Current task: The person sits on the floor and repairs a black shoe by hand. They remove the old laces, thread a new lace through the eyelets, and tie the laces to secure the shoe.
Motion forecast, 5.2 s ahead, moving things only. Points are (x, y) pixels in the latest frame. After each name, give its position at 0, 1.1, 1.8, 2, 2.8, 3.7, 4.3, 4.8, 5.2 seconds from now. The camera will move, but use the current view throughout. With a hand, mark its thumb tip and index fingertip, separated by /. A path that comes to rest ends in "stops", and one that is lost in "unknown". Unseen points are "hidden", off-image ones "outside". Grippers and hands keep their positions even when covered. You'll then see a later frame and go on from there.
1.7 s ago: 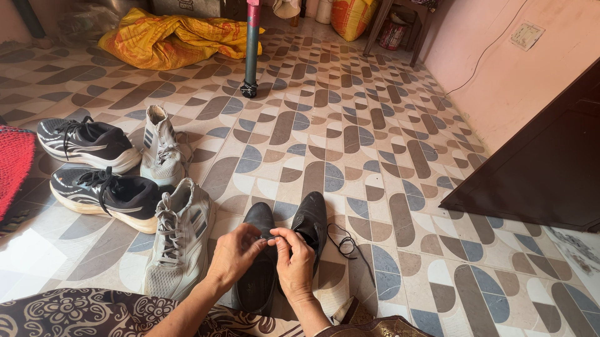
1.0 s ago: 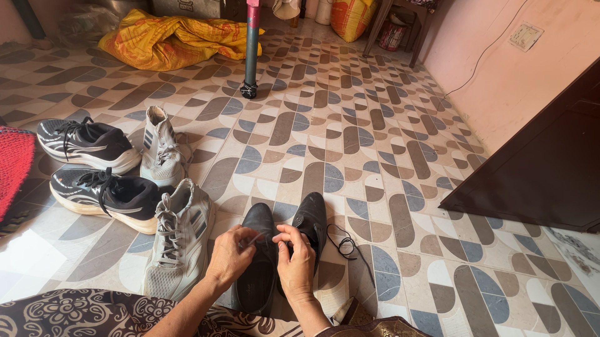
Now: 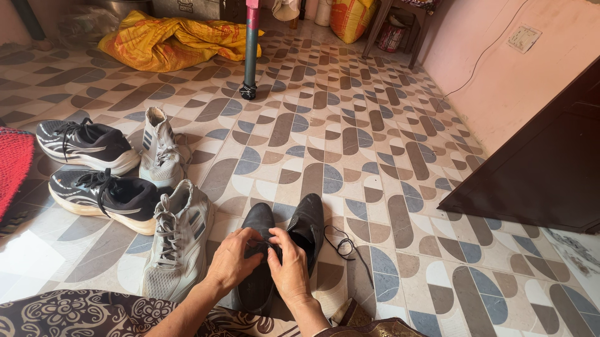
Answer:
left hand: (260, 256)/(258, 239) (253, 250)/(253, 238) (257, 252)/(260, 244) (263, 256)/(260, 243) (260, 251)/(260, 247) (253, 224)/(252, 239) (207, 207)/(228, 236) (257, 243)/(254, 240) (257, 251)/(258, 244)
right hand: (270, 249)/(272, 230) (276, 251)/(275, 241) (272, 253)/(270, 241) (270, 253)/(272, 242) (272, 253)/(271, 240) stops

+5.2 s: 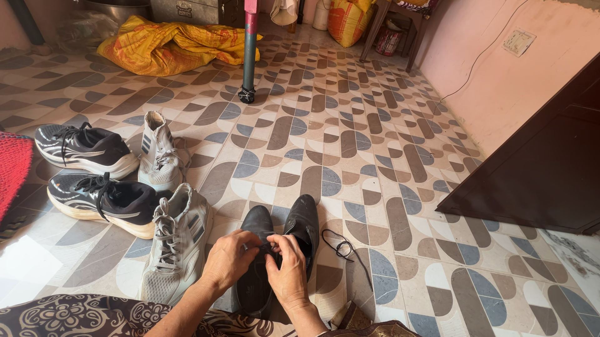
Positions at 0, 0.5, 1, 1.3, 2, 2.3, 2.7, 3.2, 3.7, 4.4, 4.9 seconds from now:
black shoelace: (262, 244) (267, 243) (262, 249) (262, 249) (253, 240) (253, 239) (254, 234) (250, 238) (253, 238) (241, 240) (241, 239)
left hand: (256, 253)/(257, 245) (261, 260)/(264, 247) (261, 257)/(260, 247) (261, 257)/(259, 249) (247, 245)/(244, 242) (244, 249)/(247, 238) (247, 249)/(248, 238) (247, 245)/(246, 237) (251, 244)/(249, 235) (228, 219)/(223, 222) (218, 233)/(218, 217)
right hand: (266, 257)/(268, 238) (273, 252)/(272, 239) (271, 255)/(268, 248) (269, 257)/(267, 248) (264, 247)/(259, 238) (259, 243)/(256, 236) (260, 231)/(256, 227) (262, 248)/(254, 232) (264, 247)/(257, 229) (267, 251)/(253, 233) (265, 247)/(260, 230)

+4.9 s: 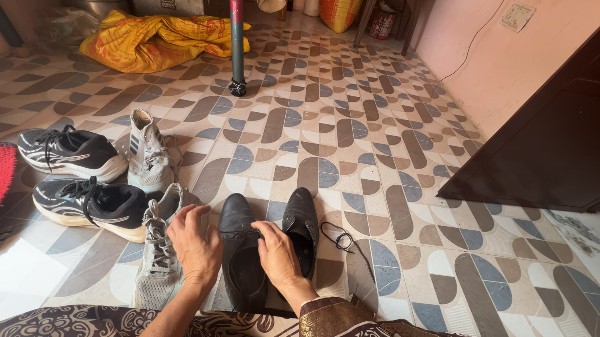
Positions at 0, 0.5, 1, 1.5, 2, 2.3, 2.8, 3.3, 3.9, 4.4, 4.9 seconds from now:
black leather dress shoe: (242, 251) (243, 252) (243, 252) (242, 252) (241, 252) (241, 252) (241, 253) (237, 250) (227, 246) (228, 242) (234, 244)
black shoelace: (234, 233) (241, 233) (244, 232) (244, 233) (241, 233) (241, 235) (242, 236) (227, 233) (213, 228) (223, 231) (231, 231)
left hand: (211, 228)/(209, 211) (240, 242)/(243, 222) (236, 239)/(240, 232) (238, 224)/(233, 234) (225, 215)/(211, 228) (217, 215)/(210, 219) (244, 244)/(238, 232) (228, 241)/(226, 223) (216, 236)/(209, 219) (220, 243)/(218, 227) (227, 241)/(221, 234)
right hand: (260, 240)/(254, 223) (261, 243)/(253, 227) (261, 246)/(249, 226) (265, 248)/(249, 231) (254, 239)/(255, 231) (258, 232)/(261, 227) (249, 239)/(245, 232) (248, 260)/(227, 233) (234, 254)/(214, 226) (236, 248)/(228, 219) (245, 244)/(235, 219)

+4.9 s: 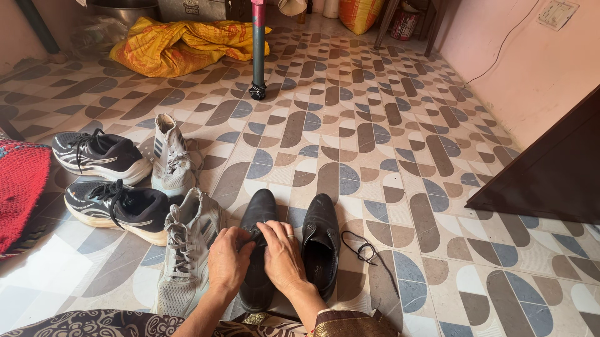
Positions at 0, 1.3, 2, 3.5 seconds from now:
left hand: (251, 245)/(245, 237) (243, 231)/(243, 228) (259, 242)/(257, 232) (258, 232)/(250, 228)
right hand: (269, 249)/(260, 223) (268, 248)/(272, 213) (269, 244)/(268, 234) (264, 236)/(266, 233)

